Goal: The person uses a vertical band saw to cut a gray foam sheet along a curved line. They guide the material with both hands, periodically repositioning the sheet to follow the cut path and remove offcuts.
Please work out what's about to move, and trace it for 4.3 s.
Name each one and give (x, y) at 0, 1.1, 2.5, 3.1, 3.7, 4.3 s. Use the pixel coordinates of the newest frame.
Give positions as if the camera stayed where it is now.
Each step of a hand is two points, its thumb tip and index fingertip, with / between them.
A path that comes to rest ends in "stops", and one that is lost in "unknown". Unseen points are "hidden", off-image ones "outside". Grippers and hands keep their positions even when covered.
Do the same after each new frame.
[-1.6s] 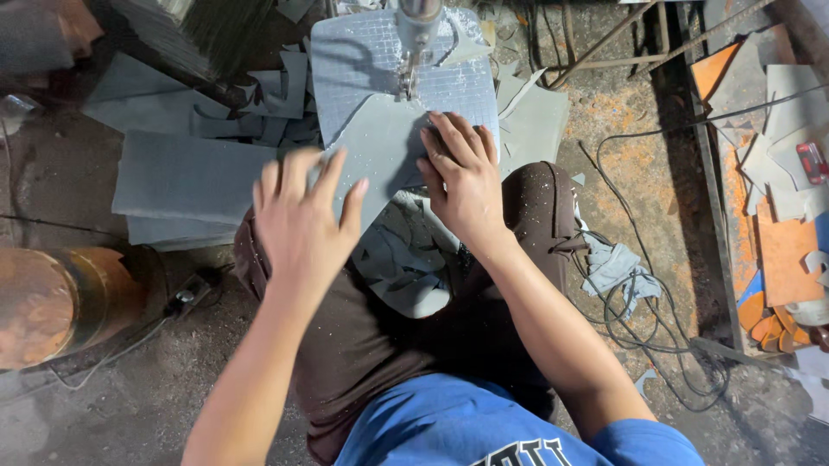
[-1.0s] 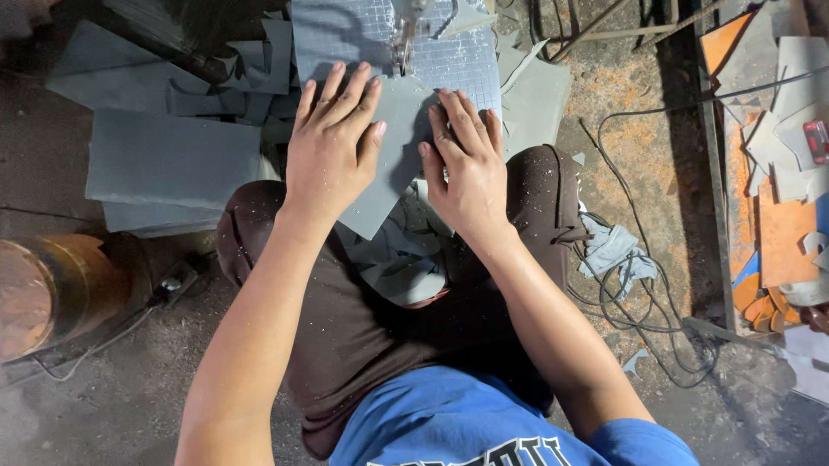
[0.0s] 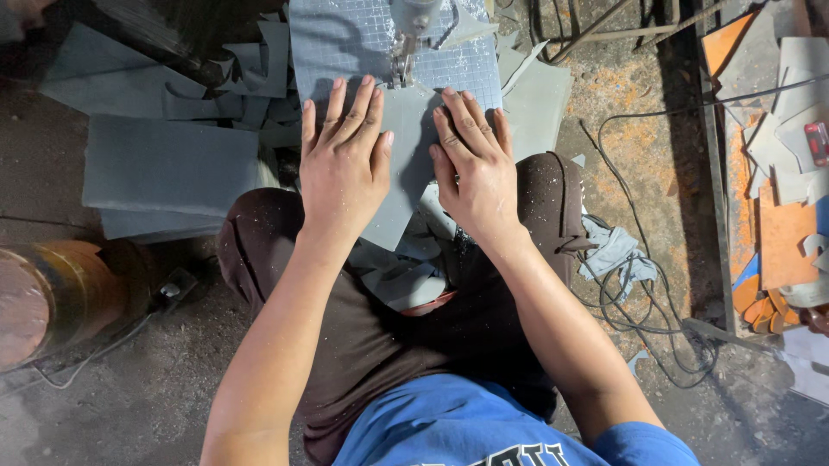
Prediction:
gray foam sheet cut to a curved shape: (395, 158) (403, 161) (402, 150) (401, 140) (402, 135) (401, 127)
left hand: (387, 135)/(376, 92) (387, 140)/(385, 95) (384, 121)/(384, 78) (383, 109)/(381, 69) (383, 103)/(380, 65) (382, 93)/(379, 57)

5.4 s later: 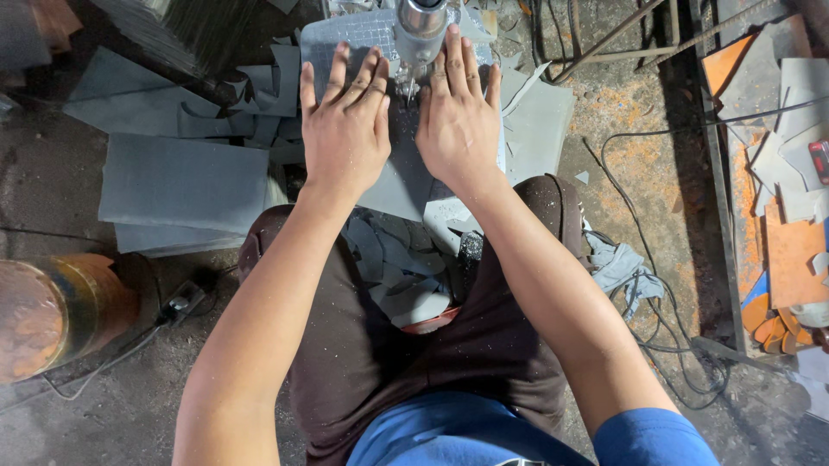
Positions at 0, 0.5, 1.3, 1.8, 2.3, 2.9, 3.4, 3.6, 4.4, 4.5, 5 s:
gray foam sheet cut to a curved shape: (403, 135) (402, 132) (409, 128) (410, 125) (399, 122) (403, 123) (403, 119) (402, 118) (400, 105) (399, 105) (397, 97)
left hand: (383, 99)/(382, 63) (381, 96)/(380, 58) (380, 94)/(370, 53) (382, 96)/(367, 49) (378, 109)/(361, 59) (376, 104)/(354, 55) (372, 97)/(354, 49) (372, 94)/(353, 47) (366, 81)/(349, 34) (364, 80)/(348, 32) (359, 73)/(344, 23)
right hand: (430, 93)/(441, 44) (429, 87)/(436, 41) (435, 75)/(429, 28) (432, 72)/(416, 23) (434, 149)/(439, 102) (436, 139)/(436, 93) (432, 125)/(433, 79) (431, 117)/(431, 73) (428, 101)/(429, 63) (427, 100)/(428, 61) (425, 95)/(424, 68)

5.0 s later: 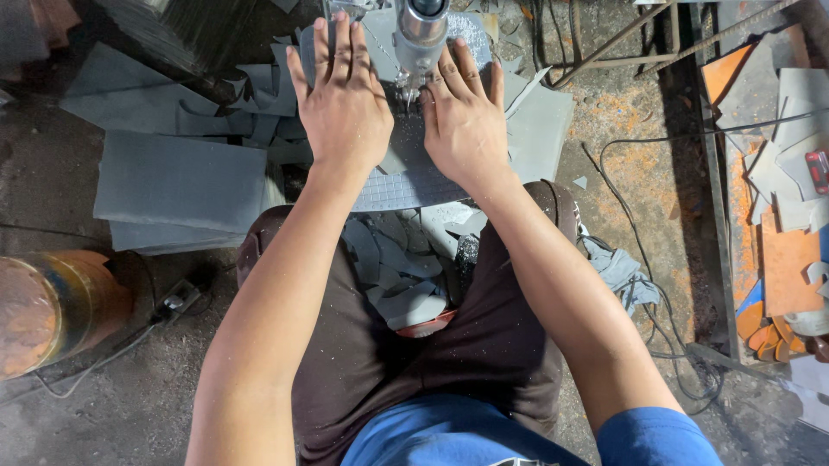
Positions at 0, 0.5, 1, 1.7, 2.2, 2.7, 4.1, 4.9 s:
gray foam sheet cut to a curved shape: (402, 98) (397, 88) (395, 81) (392, 72) (389, 69) (373, 70) (376, 76) (365, 76)
left hand: (365, 73)/(351, 24) (363, 69)/(346, 21) (361, 64)/(337, 16) (357, 62)/(328, 14) (354, 59)/(328, 15) (380, 95)/(344, 27) (370, 79)/(326, 23) (382, 136)/(328, 52)
right hand: (430, 97)/(429, 70) (428, 89)/(426, 52) (434, 84)/(427, 48) (438, 81)/(418, 34) (431, 76)/(415, 19) (441, 68)/(431, 29) (436, 134)/(438, 89) (436, 113)/(433, 72)

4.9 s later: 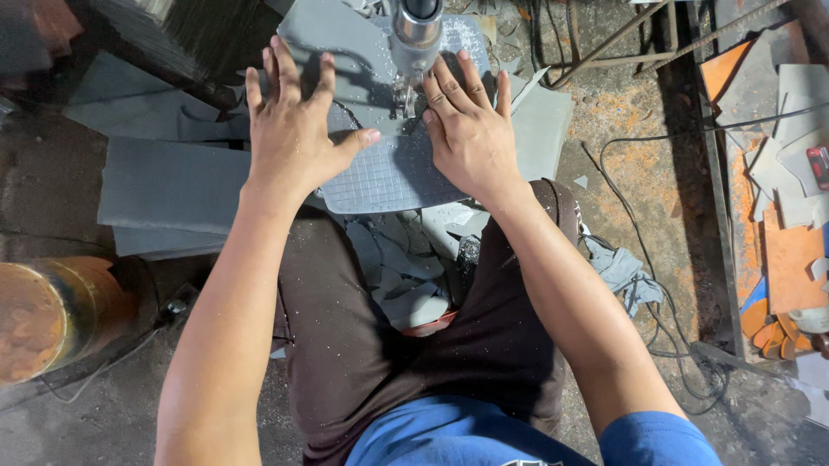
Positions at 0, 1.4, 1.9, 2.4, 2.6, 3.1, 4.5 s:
gray foam sheet cut to a curved shape: (360, 80) (356, 91) (352, 93) (351, 83) (350, 96) (392, 223) hidden
rectangular gray foam sheet: (179, 186) (179, 186) (179, 186) (179, 186) (179, 186) (179, 186) (131, 267)
small curved gray foam offcut: hidden hidden hidden hidden hidden (580, 112) (582, 129)
left hand: (378, 139)/(323, 58) (390, 135)/(308, 87) (393, 134)/(306, 92) (389, 123)/(304, 80) (386, 130)/(313, 81) (368, 246)/(350, 216) (203, 289)/(195, 316)
right hand: (431, 115)/(427, 74) (431, 94)/(418, 66) (429, 86)/(414, 65) (425, 76)/(410, 46) (437, 73)/(426, 35) (456, 195)/(459, 148) (444, 299)/(444, 249)

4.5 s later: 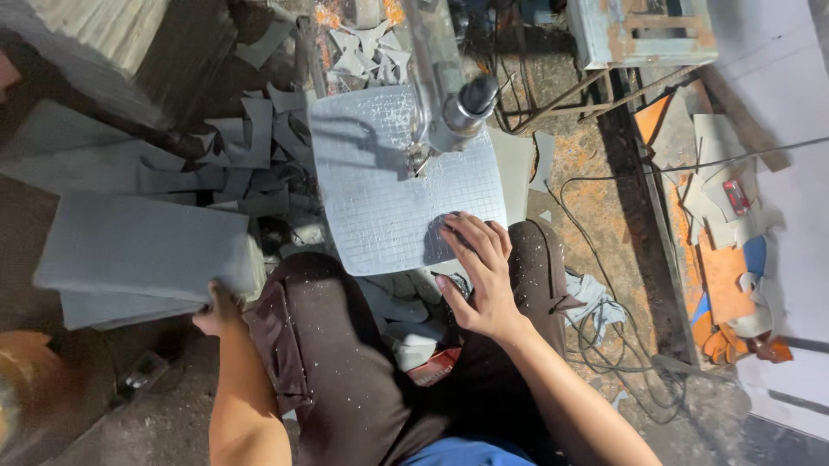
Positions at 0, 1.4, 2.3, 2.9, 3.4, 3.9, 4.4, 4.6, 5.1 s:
rectangular gray foam sheet: (145, 249) (445, 221) (425, 204) (427, 196) (426, 195) stops
left hand: (211, 274)/(201, 301) (394, 216)/(373, 169) (390, 180)/(370, 137) (392, 172)/(374, 135) (392, 169)/(376, 132) (391, 164)/(375, 127) (390, 157)/(376, 119) (391, 154)/(376, 116) (389, 146)/(377, 110)
right hand: (441, 279)/(443, 231) (542, 233)/(578, 194) (439, 221)/(439, 177) (437, 241)/(442, 191) unknown

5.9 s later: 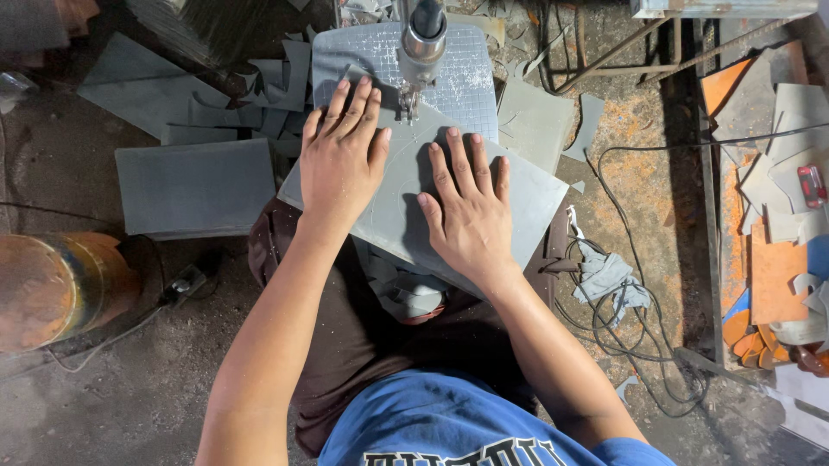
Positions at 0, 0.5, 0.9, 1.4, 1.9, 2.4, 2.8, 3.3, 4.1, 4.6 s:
rectangular gray foam sheet: (421, 185) (420, 182) (419, 179) (419, 177) (419, 172) (421, 166) stops
left hand: (384, 130)/(376, 94) (384, 123)/(377, 89) (383, 117)/(378, 85) (383, 112)/(377, 77) (381, 104)/(378, 69) (378, 103)/(372, 67) (377, 102)/(372, 66) (374, 103)/(370, 66) (374, 96)/(371, 61) (377, 116)/(368, 83)

